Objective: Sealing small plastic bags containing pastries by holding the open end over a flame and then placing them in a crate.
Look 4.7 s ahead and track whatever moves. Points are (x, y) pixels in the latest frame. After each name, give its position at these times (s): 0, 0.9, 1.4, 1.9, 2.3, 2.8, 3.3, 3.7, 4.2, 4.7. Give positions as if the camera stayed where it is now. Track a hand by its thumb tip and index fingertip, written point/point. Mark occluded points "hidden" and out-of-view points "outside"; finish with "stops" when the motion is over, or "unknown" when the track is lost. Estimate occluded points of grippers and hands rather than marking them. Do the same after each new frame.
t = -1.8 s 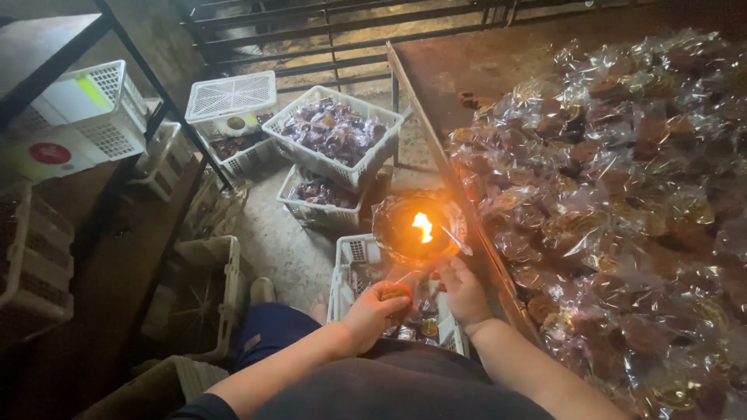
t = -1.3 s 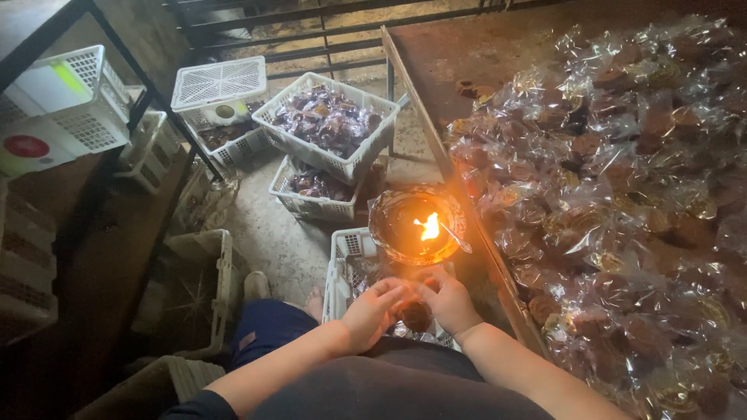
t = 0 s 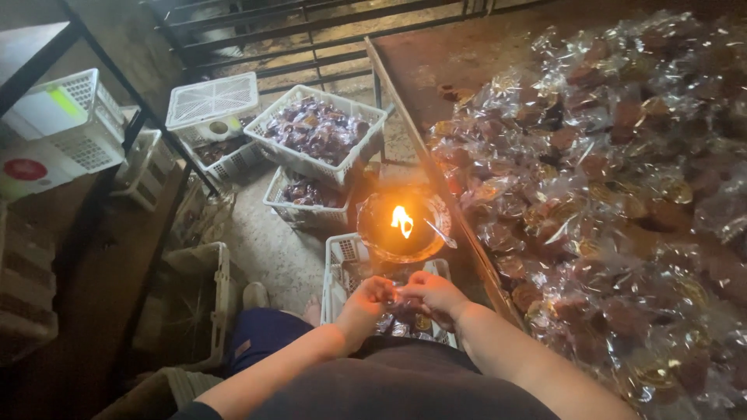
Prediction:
pastry in clear plastic bag: (511, 267) (500, 238) (391, 290) (407, 308) (392, 293) (413, 276) (397, 295) hidden hidden hidden
pastry in clear plastic bag: (500, 237) (500, 237) (500, 237) (500, 237) (500, 237) (500, 237) (500, 237) (491, 234) (405, 267) (395, 303)
left hand: (394, 304)/(394, 292) (385, 298)/(388, 287) (397, 301)/(390, 276) (401, 286)/(403, 287) (370, 266)/(368, 270) (395, 284)/(388, 273) (404, 302)/(399, 290) (383, 300)/(383, 287) (381, 284)/(384, 275) (400, 302)/(387, 286)
right hand: (398, 293)/(411, 291) (488, 242)/(501, 221) (400, 282)/(416, 259) (404, 281)/(403, 285) (400, 293)/(398, 289) (412, 261)/(407, 263) (419, 263)/(415, 256) (469, 250)/(483, 234) (405, 281)/(411, 239) (390, 293)/(393, 279)

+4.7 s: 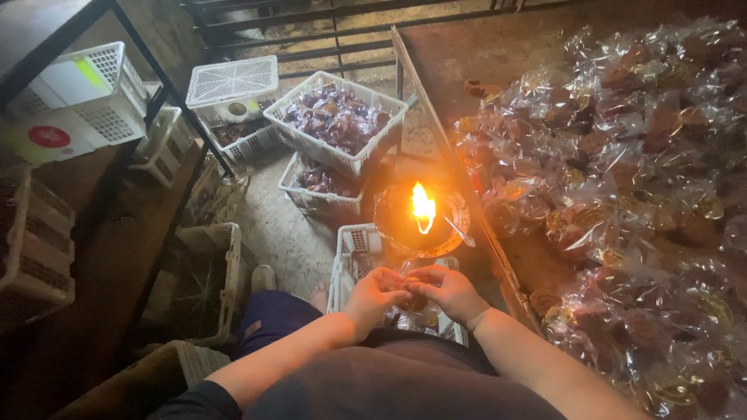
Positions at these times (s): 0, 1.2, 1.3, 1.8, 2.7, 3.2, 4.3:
pastry in clear plastic bag: (411, 296) (439, 267) (425, 279) (407, 286) hidden hidden hidden
pastry in clear plastic bag: (502, 217) (502, 217) (502, 217) (502, 217) (507, 201) (501, 229) (397, 282)
left hand: (413, 296)/(401, 279) (394, 273)/(395, 266) (410, 286)/(402, 270) (413, 297)/(417, 285) (392, 291)/(393, 285) (394, 275)/(401, 275) (400, 288)/(389, 280)
right hand: (405, 286)/(407, 273) (429, 251)/(440, 265) (422, 255)/(427, 265) (431, 261)/(430, 255) (521, 215)/(527, 210) (495, 221)/(502, 224) (430, 262)/(430, 262)

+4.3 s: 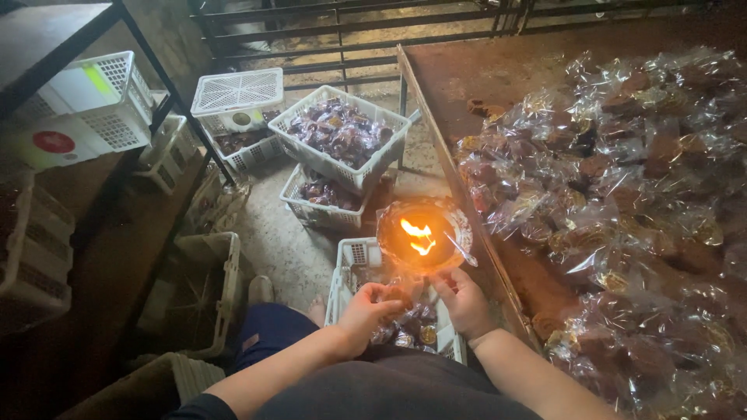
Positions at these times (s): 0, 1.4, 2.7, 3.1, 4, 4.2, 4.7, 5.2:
pastry in clear plastic bag: (399, 296) (439, 289) hidden hidden hidden hidden hidden hidden
pastry in clear plastic bag: (533, 229) (533, 229) (533, 229) (551, 254) (402, 314) (414, 321) (435, 287) (428, 286)
left hand: (403, 303)/(391, 294) (392, 288)/(390, 289) (403, 312)/(400, 294) (404, 315)/(404, 299) (405, 298)/(410, 298) (409, 301)/(412, 307) (381, 271)/(383, 272) (416, 301)/(411, 290)
right hand: (434, 277)/(433, 278) (435, 271)/(439, 274) (579, 224)/(619, 196) (546, 265)/(565, 247) (412, 293)/(410, 301) (417, 299)/(418, 290) (434, 268)/(440, 274) (439, 270)/(431, 274)

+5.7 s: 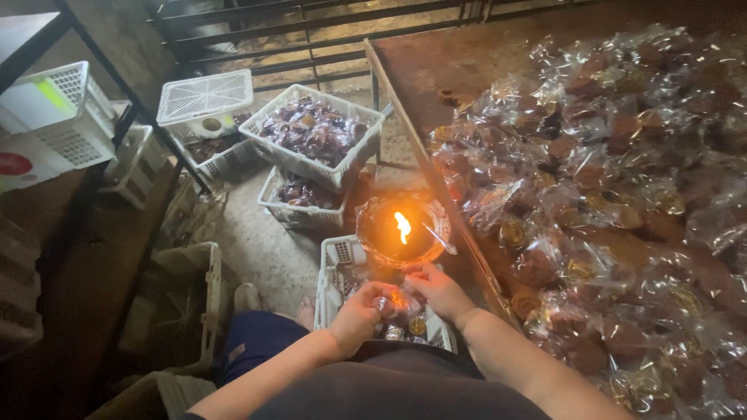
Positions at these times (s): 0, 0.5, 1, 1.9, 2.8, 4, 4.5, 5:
pastry in clear plastic bag: (511, 233) (506, 236) (388, 287) (402, 312) (417, 282) hidden hidden hidden
pastry in clear plastic bag: (535, 266) (535, 266) (535, 266) (535, 266) (535, 266) (529, 246) (532, 229) (421, 244)
left hand: (387, 311)/(392, 297) (377, 304)/(379, 297) (384, 289)/(395, 278) (397, 290)/(394, 285) (392, 290)/(387, 281) (374, 304)/(373, 293) (369, 304)/(370, 294) (389, 293)/(393, 282)
right hand: (410, 281)/(403, 274) (493, 246)/(504, 236) (393, 308)/(392, 256) (399, 282)/(399, 282) (412, 260)/(415, 264) (515, 245)/(544, 230) (529, 230)/(547, 226) (422, 247)/(421, 234)

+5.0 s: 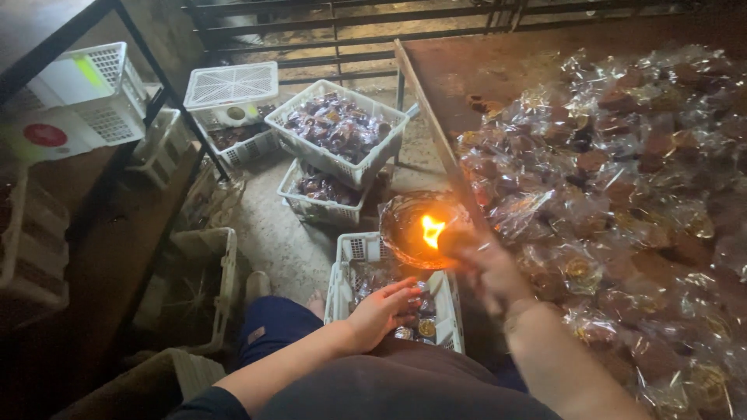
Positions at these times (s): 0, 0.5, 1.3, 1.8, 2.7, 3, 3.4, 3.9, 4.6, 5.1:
pastry in clear plastic bag: (458, 241) (420, 307) (438, 278) (409, 295) hidden hidden hidden hidden hidden hidden
pastry in clear plastic bag: (545, 283) (545, 283) (545, 283) (545, 283) (514, 258) (412, 297) (419, 315) (438, 285) (418, 290) (411, 294)
left hand: (413, 289)/(415, 279) (414, 291)/(416, 287) (402, 283)/(400, 276) (411, 300)/(412, 286) (397, 293)/(395, 286) (418, 307)/(426, 291) (412, 292)/(418, 296) (391, 276)/(392, 274) (414, 296)/(408, 289) (406, 314)/(414, 289)
right hand: (452, 246)/(450, 234) (418, 285)/(413, 287) (437, 261)/(441, 272) (411, 293)/(417, 294) (533, 236)/(523, 225) (441, 275)/(433, 260) (418, 286)/(424, 290) (440, 264)/(439, 269) (423, 270)/(419, 277) (428, 273)/(427, 268)

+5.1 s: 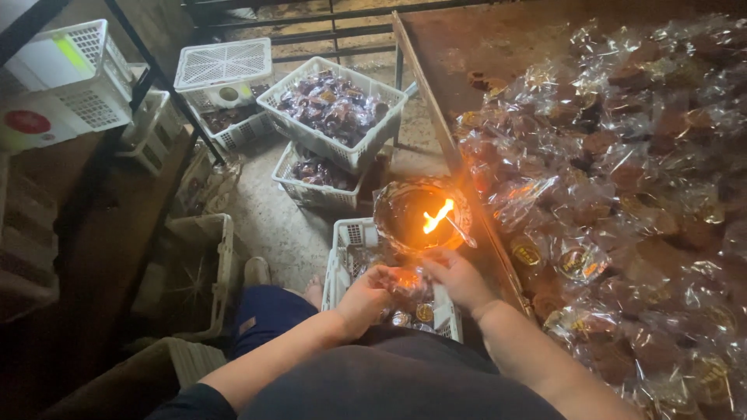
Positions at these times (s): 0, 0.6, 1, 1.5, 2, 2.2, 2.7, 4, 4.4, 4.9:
pastry in clear plastic bag: (525, 253) (523, 239) (393, 286) (410, 301) (434, 268) (435, 267) (405, 287) hidden hidden hidden
pastry in clear plastic bag: (579, 262) (579, 262) (579, 262) (579, 262) (579, 262) (579, 262) (579, 262) (515, 229) (404, 280) (401, 295)
left hand: (399, 305)/(407, 280) (389, 285)/(387, 274) (404, 282)/(410, 267) (406, 282)/(408, 279) (383, 262)/(382, 260) (392, 268)/(389, 264) (405, 292)/(402, 278) (395, 280)/(399, 271) (406, 288)/(411, 259) (403, 276)/(406, 272)
right hand: (423, 262)/(422, 256) (496, 233)/(518, 242) (413, 277)/(416, 249) (414, 273)/(404, 279) (436, 250)/(436, 257) (435, 249)/(438, 263) (408, 278)/(409, 280) (506, 224)/(519, 214) (414, 272)/(424, 251) (404, 288)/(403, 279)

